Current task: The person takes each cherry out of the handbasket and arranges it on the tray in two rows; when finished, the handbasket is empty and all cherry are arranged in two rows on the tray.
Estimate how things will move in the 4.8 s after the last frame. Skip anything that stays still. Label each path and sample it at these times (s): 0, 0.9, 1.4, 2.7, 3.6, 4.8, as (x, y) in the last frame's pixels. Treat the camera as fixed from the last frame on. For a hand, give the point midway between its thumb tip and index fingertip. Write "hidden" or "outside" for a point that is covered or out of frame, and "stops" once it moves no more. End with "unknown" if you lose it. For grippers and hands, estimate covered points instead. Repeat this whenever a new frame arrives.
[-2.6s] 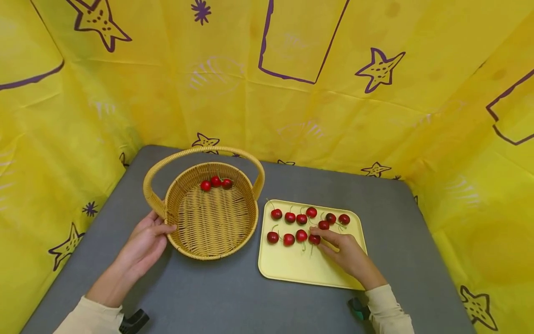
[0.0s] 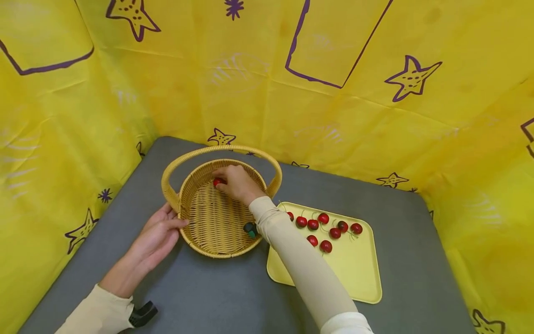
red cherry: (218, 183) (216, 187) (208, 184) (338, 238) (341, 247) (337, 247)
right hand: (208, 181) (210, 187) (203, 183) (337, 240) (340, 249) (338, 242)

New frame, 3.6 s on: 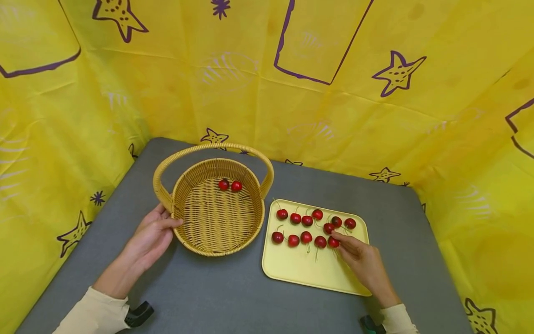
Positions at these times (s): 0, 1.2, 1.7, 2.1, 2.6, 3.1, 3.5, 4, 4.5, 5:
red cherry: (224, 185) (224, 185) (224, 185) (224, 185) (224, 185) (224, 185) (221, 185) (220, 192) (214, 198) (278, 209)
right hand: (333, 244) (331, 238) (274, 208) (222, 184) (213, 178) (217, 181) (215, 185) (213, 191) (208, 199) (273, 212)

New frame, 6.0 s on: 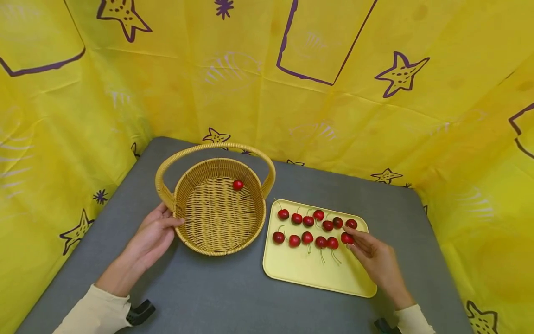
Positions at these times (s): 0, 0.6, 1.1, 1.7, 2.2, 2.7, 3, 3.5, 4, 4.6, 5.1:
red cherry: (238, 185) (238, 185) (238, 185) (238, 185) (238, 185) (238, 185) (238, 185) (231, 193) (226, 197) (225, 200) (296, 206)
right hand: (345, 241) (341, 243) (341, 245) (340, 240) (270, 211) (228, 186) (228, 182) (226, 191) (220, 196) (222, 200) (295, 210)

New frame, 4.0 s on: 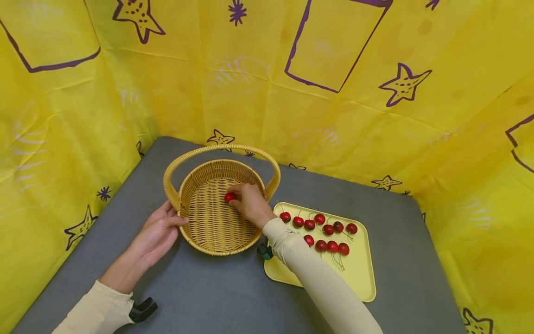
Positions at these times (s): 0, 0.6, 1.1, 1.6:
red cherry: (230, 198) (231, 200) (300, 209) (357, 232)
right hand: (224, 197) (228, 200) (299, 212) (356, 233)

